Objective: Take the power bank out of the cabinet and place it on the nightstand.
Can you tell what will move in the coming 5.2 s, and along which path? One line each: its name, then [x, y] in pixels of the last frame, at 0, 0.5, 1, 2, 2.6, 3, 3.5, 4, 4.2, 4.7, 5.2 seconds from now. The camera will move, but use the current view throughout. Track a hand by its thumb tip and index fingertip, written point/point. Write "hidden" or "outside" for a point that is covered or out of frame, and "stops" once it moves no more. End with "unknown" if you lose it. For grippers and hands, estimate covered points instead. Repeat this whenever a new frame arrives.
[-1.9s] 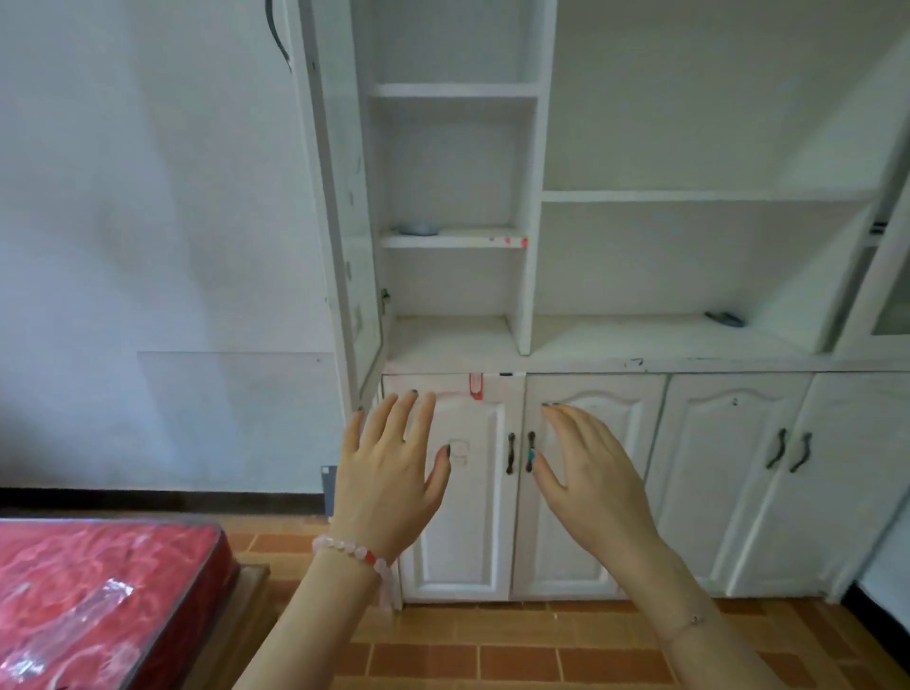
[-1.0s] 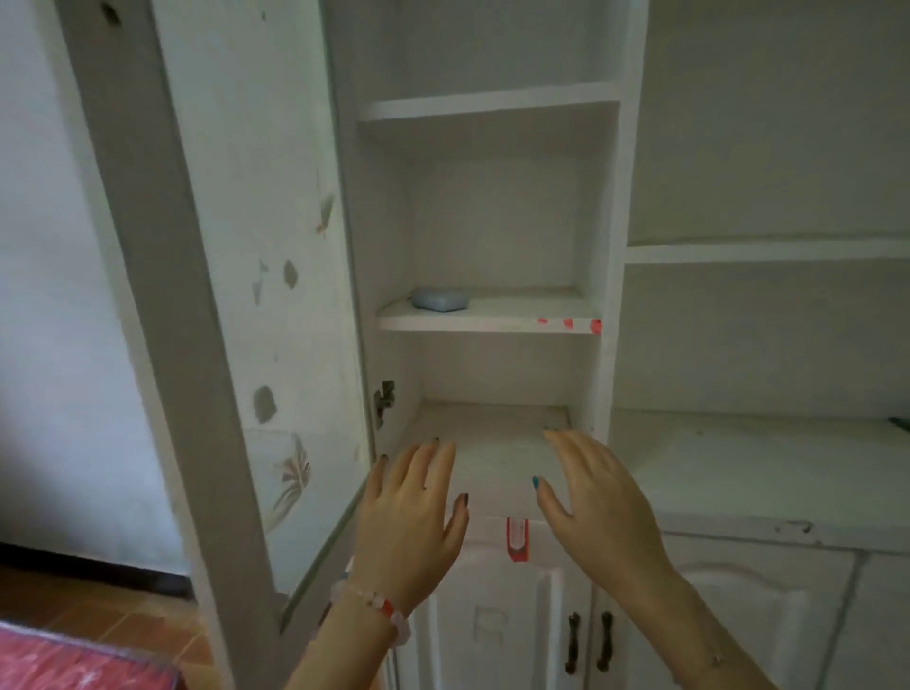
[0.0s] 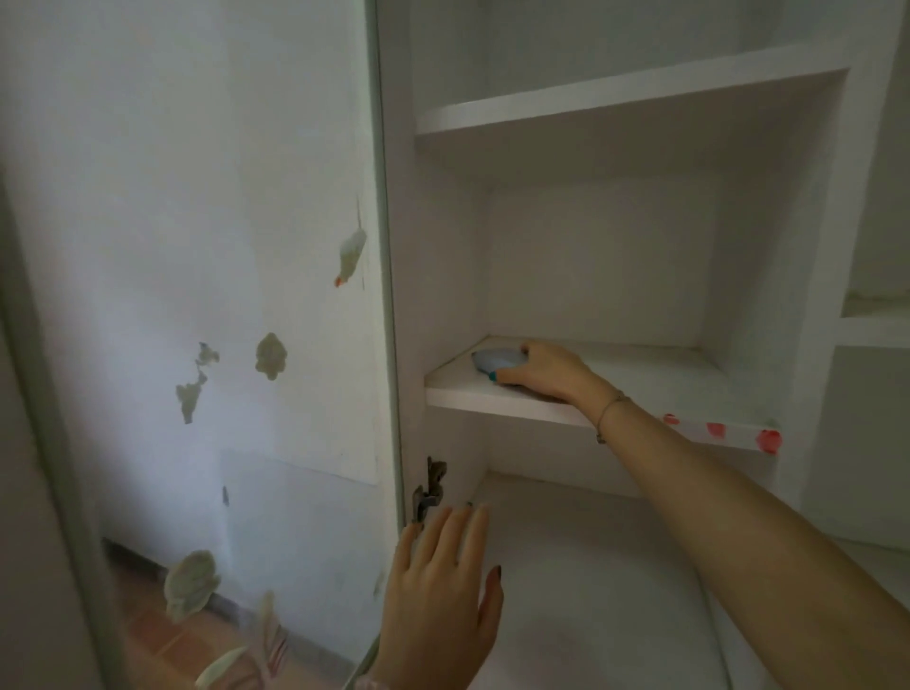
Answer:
light blue power bank: [500, 361] [509, 367] [579, 400] outside outside outside hidden hidden hidden hidden hidden
left hand: [498, 575]/[484, 522] [489, 585]/[480, 530] [518, 557]/[510, 511] [449, 679]/[505, 680] outside outside unknown
right hand: [491, 376]/[511, 372] [519, 382]/[536, 384] [569, 433]/[594, 404] outside outside outside unknown

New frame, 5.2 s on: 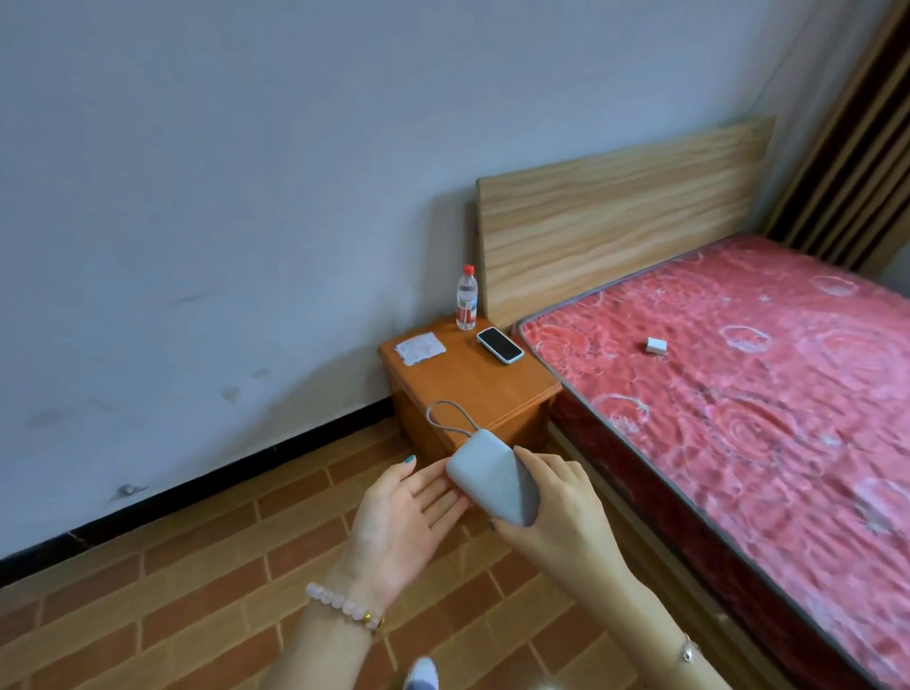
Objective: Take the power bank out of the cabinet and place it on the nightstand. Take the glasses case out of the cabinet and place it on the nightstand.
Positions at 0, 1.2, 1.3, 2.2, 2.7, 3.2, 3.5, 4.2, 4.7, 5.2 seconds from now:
light blue power bank: [493, 478] [460, 328] [465, 328] [466, 349] [467, 348] [470, 349] [470, 349] [470, 349] [470, 349] hidden
left hand: [420, 460]/[455, 466] [432, 313]/[444, 327] [439, 317]/[449, 329] [438, 329]/[428, 326] [432, 325]/[421, 317] [434, 278]/[425, 265] [435, 235]/[426, 232] [452, 226]/[455, 205] [566, 260]/[585, 231] [652, 445]/[709, 416]
right hand: [493, 518]/[511, 446] [462, 338]/[471, 318] [467, 337]/[474, 320] [469, 357]/[476, 349] [467, 359]/[478, 345] [478, 306]/[487, 298] [487, 242]/[496, 233] [521, 238]/[549, 225] [622, 267]/[674, 254] [734, 525]/[868, 548]

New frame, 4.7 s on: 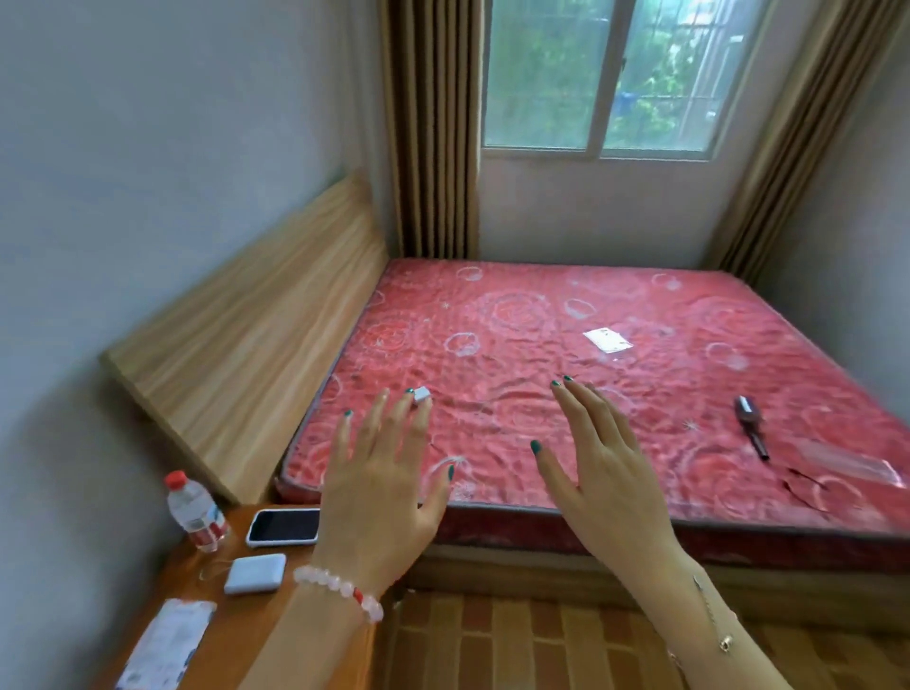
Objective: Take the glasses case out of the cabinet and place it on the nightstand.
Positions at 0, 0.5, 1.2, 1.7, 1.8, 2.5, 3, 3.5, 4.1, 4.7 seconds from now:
left hand: [445, 466]/[424, 404] outside/[829, 592] unknown
right hand: [533, 440]/[553, 385] outside unknown

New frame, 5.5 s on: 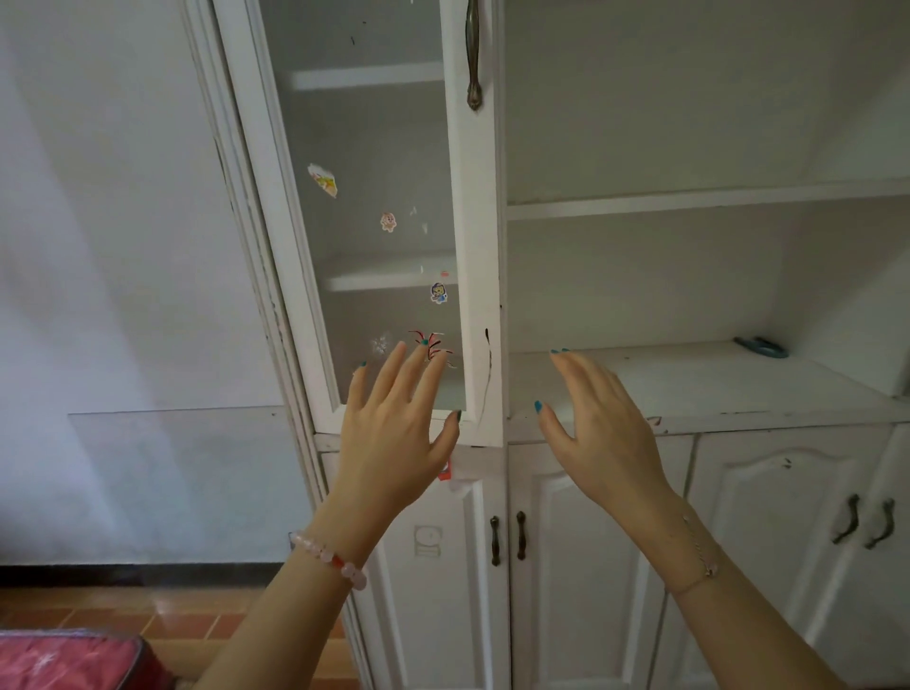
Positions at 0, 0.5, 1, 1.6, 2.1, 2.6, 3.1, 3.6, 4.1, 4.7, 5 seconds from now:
left hand: [454, 412]/[436, 363] [487, 484]/[473, 428] [705, 502]/[671, 436] outside outside outside outside outside outside outside outside
right hand: [545, 400]/[555, 354] [598, 487]/[614, 429] [851, 528]/[853, 460] outside outside outside outside outside outside outside outside

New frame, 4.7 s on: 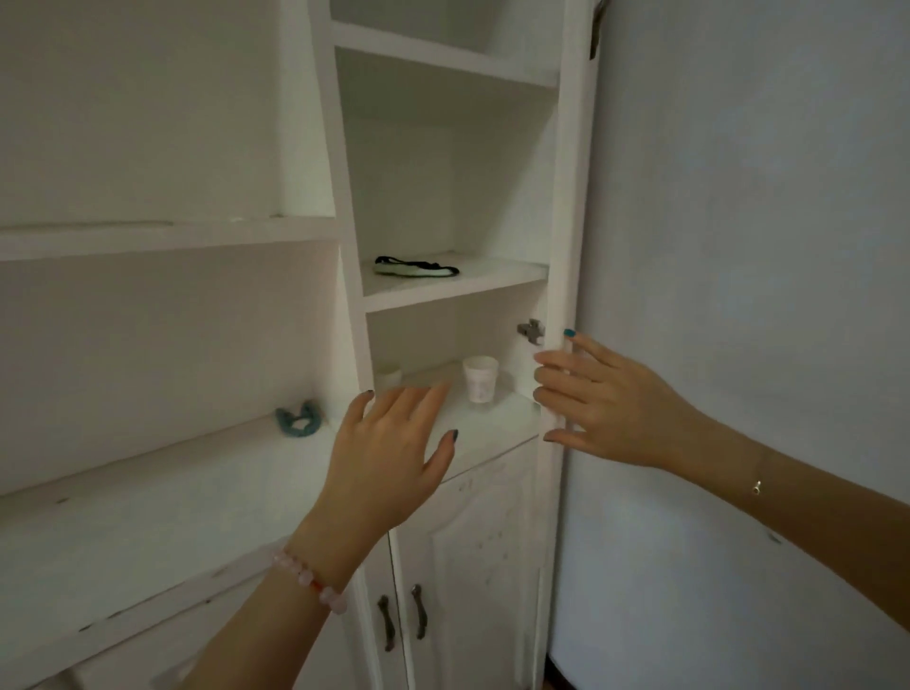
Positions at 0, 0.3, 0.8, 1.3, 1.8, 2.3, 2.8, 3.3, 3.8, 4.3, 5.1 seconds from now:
white glass cabinet door with small cartoon figure stickers: [572, 213] [643, 235] [696, 202] [709, 205] stops
green cloud-shaped eye mask with black strap: [415, 267] [415, 267] [415, 267] [415, 267] [415, 267] [415, 267] [415, 267] [416, 263] [446, 267] [457, 279] [420, 390]
left hand: [448, 429]/[434, 395] [474, 440]/[460, 403] [529, 440]/[514, 406] [469, 411]/[451, 388] [425, 396]/[409, 376] [443, 366]/[426, 341] [392, 331]/[369, 315] [396, 349]/[382, 334] [401, 363]/[389, 347] [399, 374]/[384, 359] [333, 378]/[366, 376]
right hand: [546, 422]/[548, 384] [660, 401]/[667, 381] [750, 414]/[776, 364] [619, 389]/[630, 350] [533, 379]/[527, 357] [519, 331]/[516, 306] [441, 263]/[449, 242] [427, 272]/[443, 263] [456, 267]/[470, 247] [473, 296]/[467, 289] [459, 411]/[442, 405]

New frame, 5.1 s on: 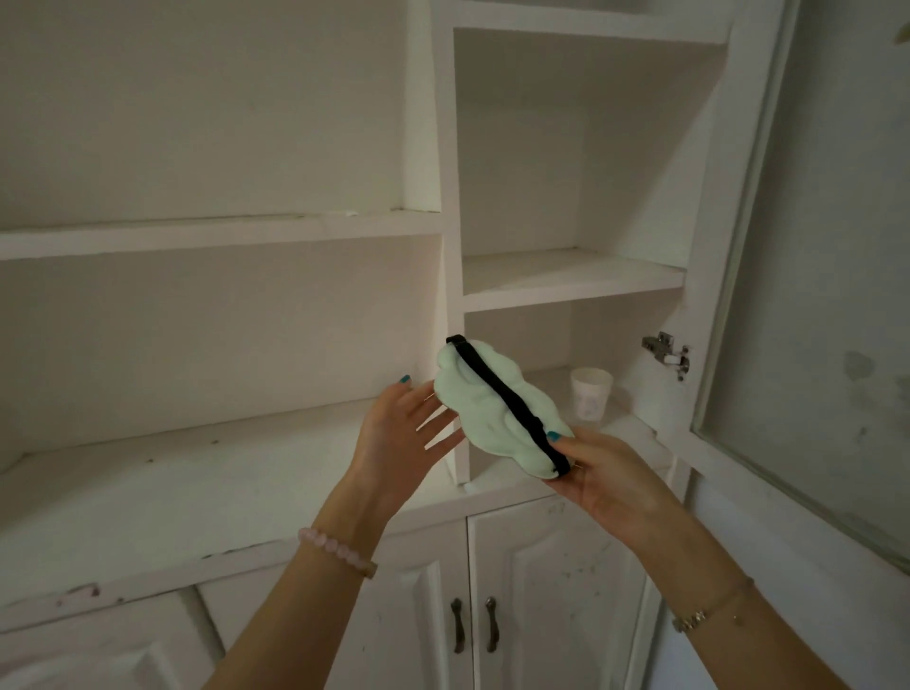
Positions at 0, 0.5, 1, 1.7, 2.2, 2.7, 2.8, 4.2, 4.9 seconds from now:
green cloud-shaped eye mask with black strap: [502, 407] [446, 445] [374, 465] outside hidden hidden hidden hidden hidden
left hand: [414, 380]/[449, 382] [346, 415]/[388, 415] [259, 454]/[307, 445] outside unknown
right hand: [545, 437]/[527, 426] [489, 477]/[477, 464] [422, 485]/[411, 472] outside unknown

